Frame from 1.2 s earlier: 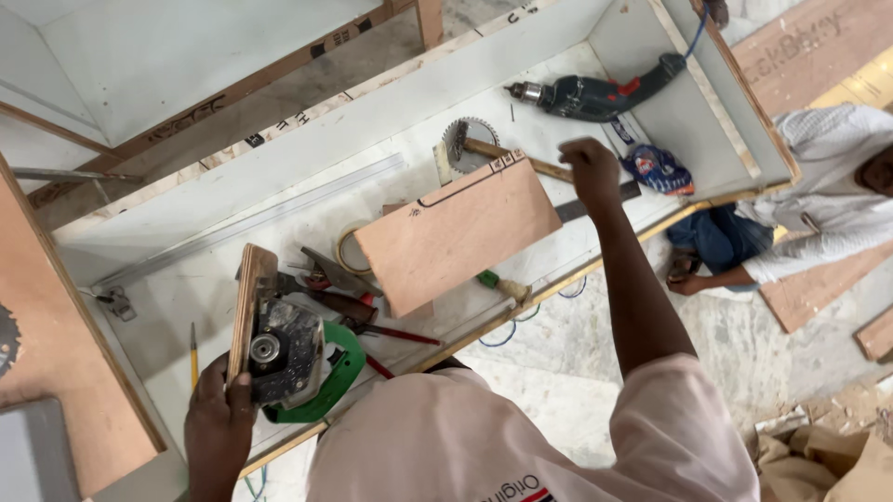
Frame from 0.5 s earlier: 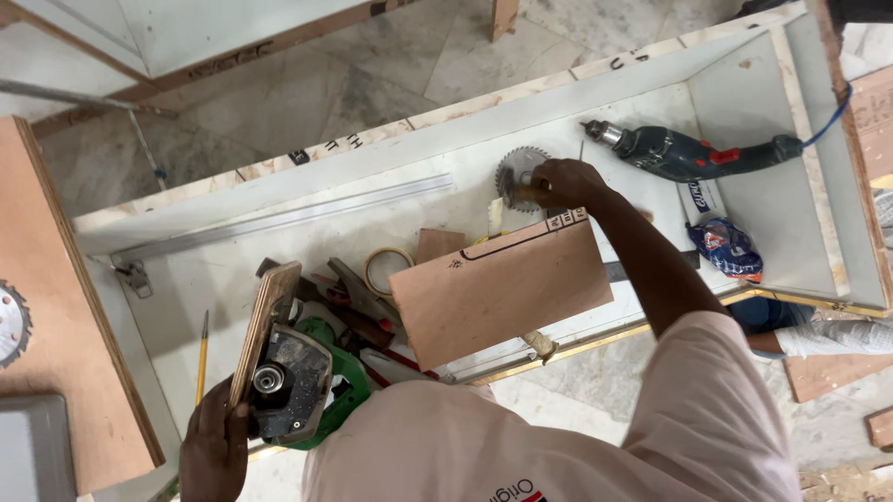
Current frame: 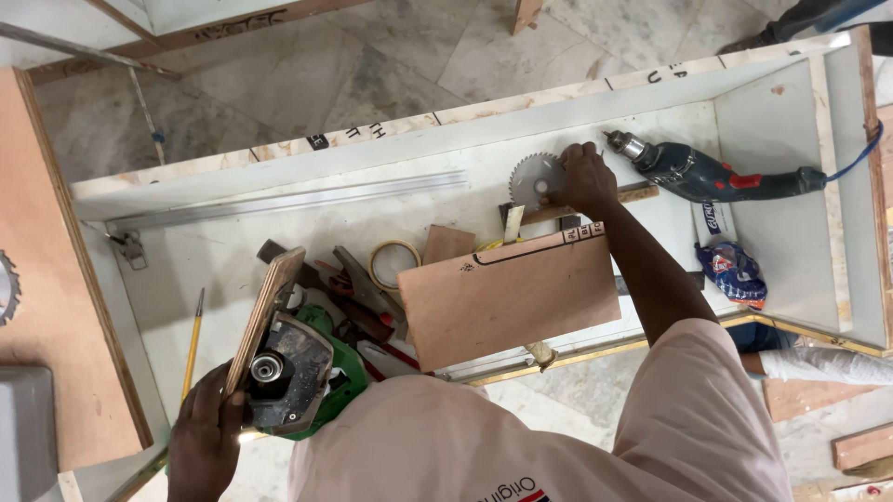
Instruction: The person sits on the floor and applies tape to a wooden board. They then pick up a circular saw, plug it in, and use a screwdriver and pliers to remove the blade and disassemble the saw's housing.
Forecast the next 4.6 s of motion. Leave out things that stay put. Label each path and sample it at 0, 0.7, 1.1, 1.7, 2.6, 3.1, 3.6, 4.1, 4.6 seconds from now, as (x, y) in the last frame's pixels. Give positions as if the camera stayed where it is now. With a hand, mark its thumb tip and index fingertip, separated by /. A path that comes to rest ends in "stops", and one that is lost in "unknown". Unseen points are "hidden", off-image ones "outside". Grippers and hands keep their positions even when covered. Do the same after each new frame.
white toothed saw blade: (540, 183) (539, 183) (538, 184) (549, 181) (567, 148) (466, 258) (210, 370) (187, 330) (250, 355)
green circular saw with plywood base: (290, 363) (291, 364) (291, 365) (296, 365) (296, 365) (296, 365) (296, 365) (311, 359) (309, 357)
left hand: (238, 392)/(228, 365) (241, 390)/(230, 364) (240, 387)/(216, 357) (480, 186)/(479, 184) (512, 171)/(509, 159) (310, 313)/(326, 290) (167, 377)/(199, 349) (165, 336)/(166, 318) (221, 349)/(230, 330)
right hand: (543, 204)/(565, 162) (541, 189)/(563, 159) (540, 190)/(559, 161) (586, 174)/(589, 169) (596, 143)/(611, 142) (532, 241)/(534, 228) (269, 372)/(276, 359) (330, 381)/(346, 363) (318, 382)/(339, 363)

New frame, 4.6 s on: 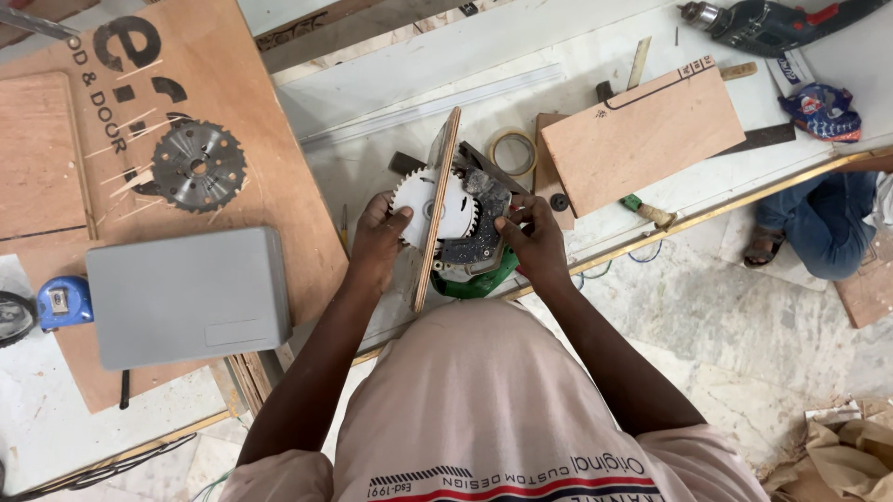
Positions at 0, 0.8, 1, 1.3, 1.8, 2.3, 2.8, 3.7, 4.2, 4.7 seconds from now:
white toothed saw blade: (434, 211) (453, 216) (453, 216) (450, 213) (448, 213) (450, 212) (410, 198) (388, 190) stops
left hand: (408, 209)/(407, 197) (429, 210)/(428, 188) (427, 210)/(424, 189) (425, 210)/(420, 187) (423, 209)/(418, 186) (419, 208)/(416, 188) (376, 186)/(377, 169) (370, 255)/(363, 265) (377, 259)/(370, 264) (377, 258)/(370, 263)
right hand: (498, 223)/(511, 207) (498, 215)/(509, 203) (493, 217)/(517, 195) (488, 244)/(473, 216) (481, 249)/(455, 223) (482, 233)/(480, 207) (490, 233)/(511, 199) stops

